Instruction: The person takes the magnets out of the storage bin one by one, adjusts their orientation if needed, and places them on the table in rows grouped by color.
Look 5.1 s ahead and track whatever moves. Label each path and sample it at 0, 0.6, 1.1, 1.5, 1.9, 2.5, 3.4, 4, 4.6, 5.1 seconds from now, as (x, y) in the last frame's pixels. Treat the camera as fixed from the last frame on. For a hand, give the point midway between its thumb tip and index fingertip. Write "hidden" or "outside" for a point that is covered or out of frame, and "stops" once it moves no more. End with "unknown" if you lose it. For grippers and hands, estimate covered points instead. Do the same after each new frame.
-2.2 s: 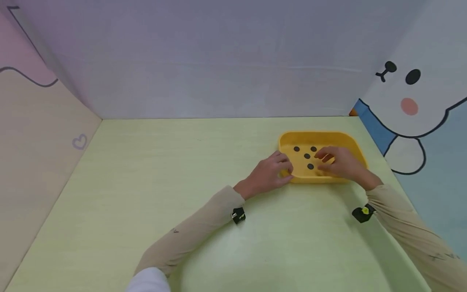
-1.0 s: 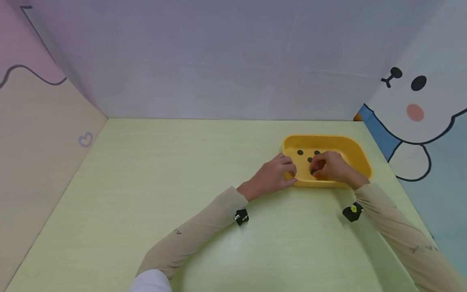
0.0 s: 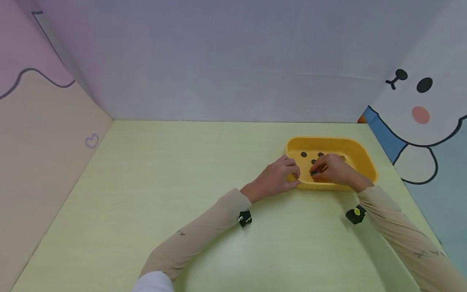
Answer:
round black magnet: (314, 173) (316, 170) (324, 173) (331, 176) (334, 181) (335, 189) (334, 198) (333, 201) (329, 205) (329, 203)
right hand: (310, 175) (315, 173) (322, 176) (329, 179) (331, 184) (333, 192) (332, 200) (331, 203) (329, 207) (328, 206)

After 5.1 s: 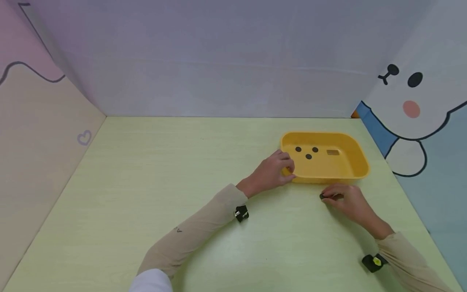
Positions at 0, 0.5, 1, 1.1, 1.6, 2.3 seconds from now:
right hand: (321, 199) (321, 200) (324, 200) (326, 199) (332, 189) (333, 176)

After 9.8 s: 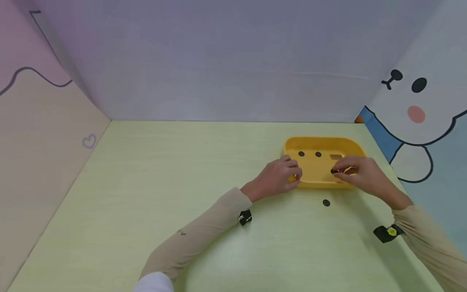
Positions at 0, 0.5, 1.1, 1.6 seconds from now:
round black magnet: (334, 171) (340, 176) (349, 183) (349, 189)
right hand: (332, 173) (338, 178) (347, 185) (348, 190)

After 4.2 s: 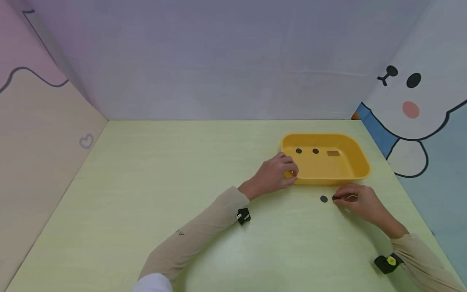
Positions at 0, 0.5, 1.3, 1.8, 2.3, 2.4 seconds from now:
right hand: (333, 200) (336, 199) (341, 185) (339, 173) (332, 162) (331, 161)

